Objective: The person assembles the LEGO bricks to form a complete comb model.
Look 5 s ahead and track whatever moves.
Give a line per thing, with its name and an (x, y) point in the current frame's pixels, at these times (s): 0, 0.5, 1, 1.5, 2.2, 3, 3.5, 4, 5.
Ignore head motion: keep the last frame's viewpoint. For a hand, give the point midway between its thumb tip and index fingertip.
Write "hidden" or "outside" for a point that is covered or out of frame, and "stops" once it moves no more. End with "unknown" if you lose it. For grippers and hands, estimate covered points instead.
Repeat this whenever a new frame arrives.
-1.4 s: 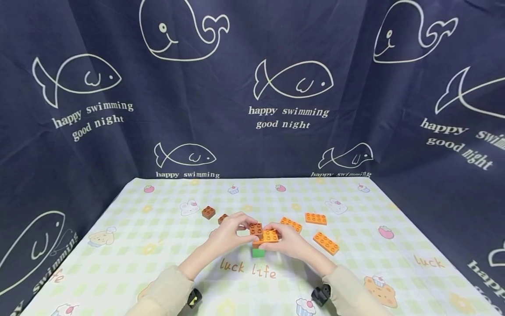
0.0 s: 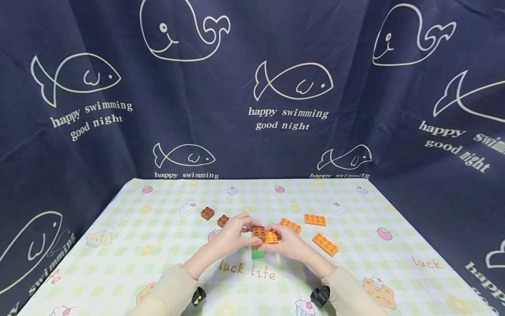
right hand: (264, 242) (264, 242) (263, 242) (263, 241) (263, 241) (263, 242) (263, 243) (263, 243) (278, 236)

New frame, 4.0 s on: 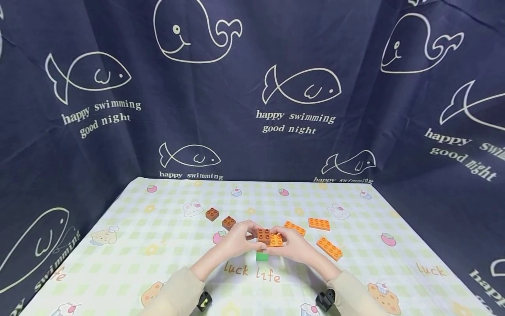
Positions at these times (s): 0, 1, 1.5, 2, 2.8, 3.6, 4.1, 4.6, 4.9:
right hand: (270, 245) (284, 238) (288, 230) (294, 224) (299, 223) (300, 226) (299, 229) (299, 233) (298, 234)

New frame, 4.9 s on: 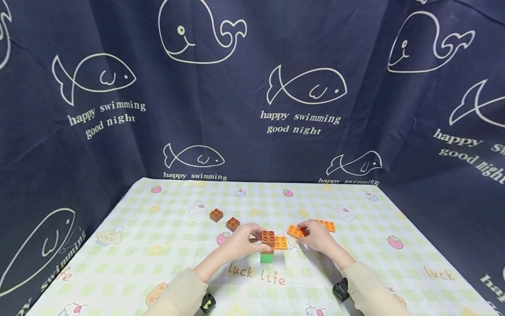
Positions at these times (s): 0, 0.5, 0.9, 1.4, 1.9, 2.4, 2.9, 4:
orange 2x4 plate: (299, 233) (299, 233) (299, 234) (299, 231) (300, 224) (297, 221) (292, 219) (281, 224)
right hand: (302, 236) (301, 237) (301, 237) (302, 234) (303, 226) (301, 221) (296, 220) (283, 225)

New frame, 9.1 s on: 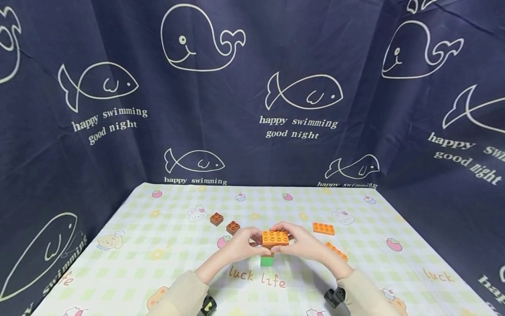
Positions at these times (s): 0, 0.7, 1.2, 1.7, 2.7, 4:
left hand: (274, 248) (274, 248) (273, 247) (273, 249) (255, 225) (242, 222)

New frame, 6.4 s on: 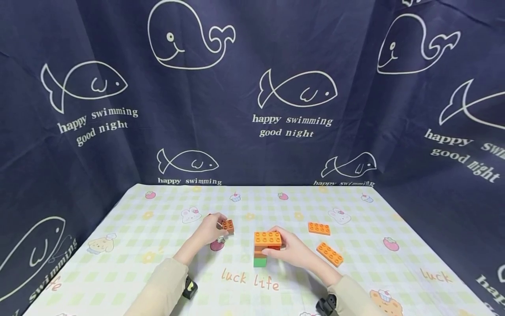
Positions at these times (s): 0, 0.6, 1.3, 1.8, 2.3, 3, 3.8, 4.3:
brown 2x2 brick: (227, 226) (230, 225) (235, 224) (240, 222) (245, 221) (253, 224) (260, 232) (261, 233)
left hand: (232, 228) (235, 226) (239, 224) (243, 221) (249, 221) (257, 224) (264, 232) (266, 234)

